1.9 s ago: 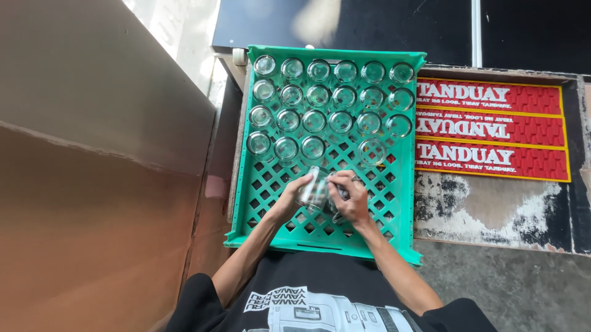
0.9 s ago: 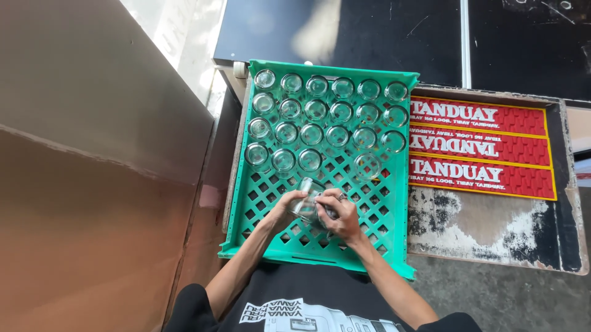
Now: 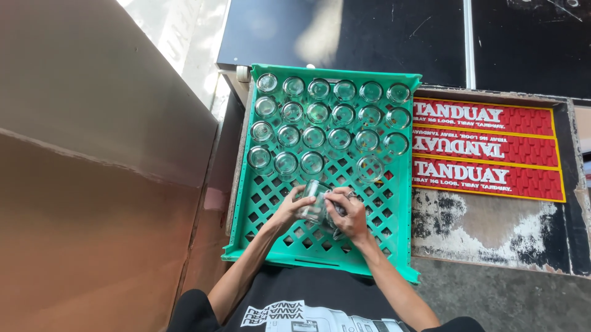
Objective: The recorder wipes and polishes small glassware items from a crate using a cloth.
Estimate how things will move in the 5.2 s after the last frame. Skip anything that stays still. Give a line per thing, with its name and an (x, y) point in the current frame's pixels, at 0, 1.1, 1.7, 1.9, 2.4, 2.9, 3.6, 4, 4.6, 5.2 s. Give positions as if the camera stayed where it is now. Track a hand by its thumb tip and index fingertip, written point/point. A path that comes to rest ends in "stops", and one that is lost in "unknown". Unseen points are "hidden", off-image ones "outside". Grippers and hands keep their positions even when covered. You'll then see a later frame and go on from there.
clear drinking glass: (313, 202) (330, 196) (347, 172) (347, 169) (339, 168) stops
clear glass with yellow mark: (369, 169) (369, 169) (369, 169) (369, 169) (369, 169) (369, 171) (331, 193) (318, 196) (314, 207) (314, 210)
gray cloth: (334, 217) (349, 203) (363, 240) (360, 243) (357, 246) (355, 247) (360, 241) (340, 234) (332, 228) (335, 226)
left hand: (312, 197)/(312, 187) (332, 197)/(329, 183) (351, 191)/(345, 154) (346, 186)/(345, 153) (353, 190)/(349, 151) (369, 189)/(364, 154) (329, 198)/(335, 179) (310, 186)/(318, 182) (314, 192)/(322, 193) (315, 196)/(325, 198)
right hand: (327, 202)/(327, 196) (348, 182)/(352, 178) (352, 204)/(355, 198) (343, 212)/(346, 207) (338, 222)/(341, 214) (338, 221)/(345, 214) (343, 220)/(344, 209) (330, 203)/(333, 196) stops

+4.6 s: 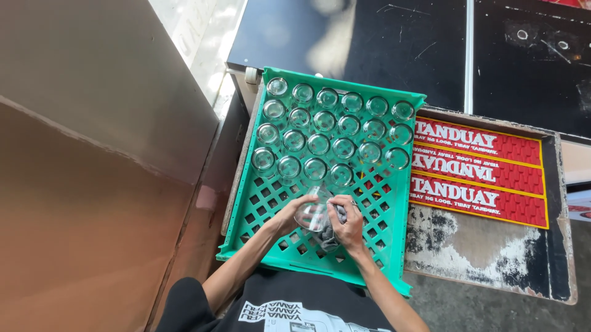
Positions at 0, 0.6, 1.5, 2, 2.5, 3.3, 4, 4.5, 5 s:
gray cloth: (330, 232) (333, 231) (329, 229) (335, 231) (329, 226) (341, 226) stops
right hand: (329, 205)/(332, 201) (330, 204)/(332, 200) (323, 215)/(326, 208) (328, 215)/(330, 208) (323, 210)/(326, 203) (338, 201)/(340, 197) (337, 203)/(340, 199) (337, 201)/(340, 196) (341, 199)/(346, 195)

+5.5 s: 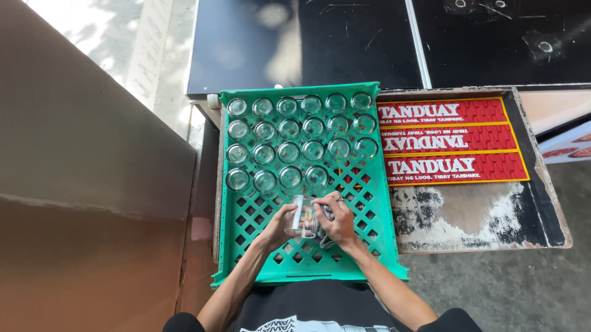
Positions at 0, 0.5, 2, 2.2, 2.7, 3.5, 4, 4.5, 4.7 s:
clear glass with yellow mark: (302, 218) (304, 218) (301, 220) (296, 218) (299, 218) (311, 194) (348, 176) (344, 176) (346, 184)
gray cloth: (325, 228) (325, 225) (324, 222) (321, 227) (319, 226) (325, 222) (321, 250) (321, 256) (322, 255)
left hand: (294, 204)/(308, 206) (299, 205)/(309, 205) (294, 203)/(312, 212) (288, 200)/(307, 209) (298, 207)/(305, 207) (304, 188)/(318, 190) (351, 192)/(341, 156) (349, 192)/(339, 160) (361, 192)/(341, 155)
right hand: (317, 206)/(318, 202) (318, 205)/(320, 200) (317, 203)/(319, 197) (311, 214)/(313, 206) (308, 212)/(310, 207) (319, 200)/(327, 193) (298, 244)/(300, 233) (307, 241)/(301, 232) (305, 240)/(305, 231)

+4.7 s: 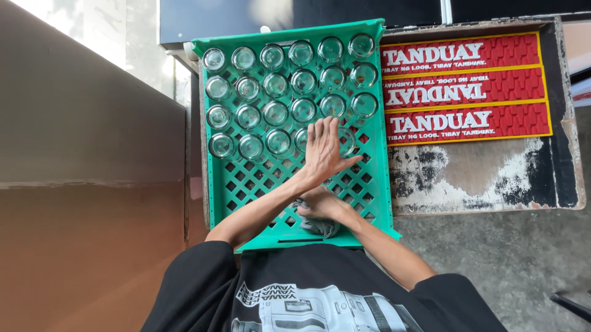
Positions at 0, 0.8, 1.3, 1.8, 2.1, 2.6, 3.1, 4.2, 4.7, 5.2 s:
clear drinking glass: (364, 105) (374, 111) (286, 188) (287, 204) (288, 206) (293, 209) (291, 207) (287, 201) (288, 206) (287, 207)
gray cloth: (319, 223) (325, 230) (320, 232) (310, 227) (310, 229) (312, 232) (308, 232) stops
left hand: (360, 159)/(337, 119) (384, 129)/(364, 91) (275, 185)/(279, 162) (285, 193)/(294, 197) (288, 194)/(291, 194) (286, 195)/(301, 195) (289, 195)/(301, 200) (283, 191)/(292, 193) (283, 192)/(299, 195) (279, 190)/(294, 191)
right hand: (301, 209)/(301, 200) (307, 215)/(301, 203) (300, 211)/(294, 198) (297, 194)/(301, 187) (296, 195)/(298, 189) (302, 193)/(302, 191) (296, 196)/(297, 192) (293, 199)/(296, 195) (296, 196)/(298, 192) (295, 193)/(298, 188)

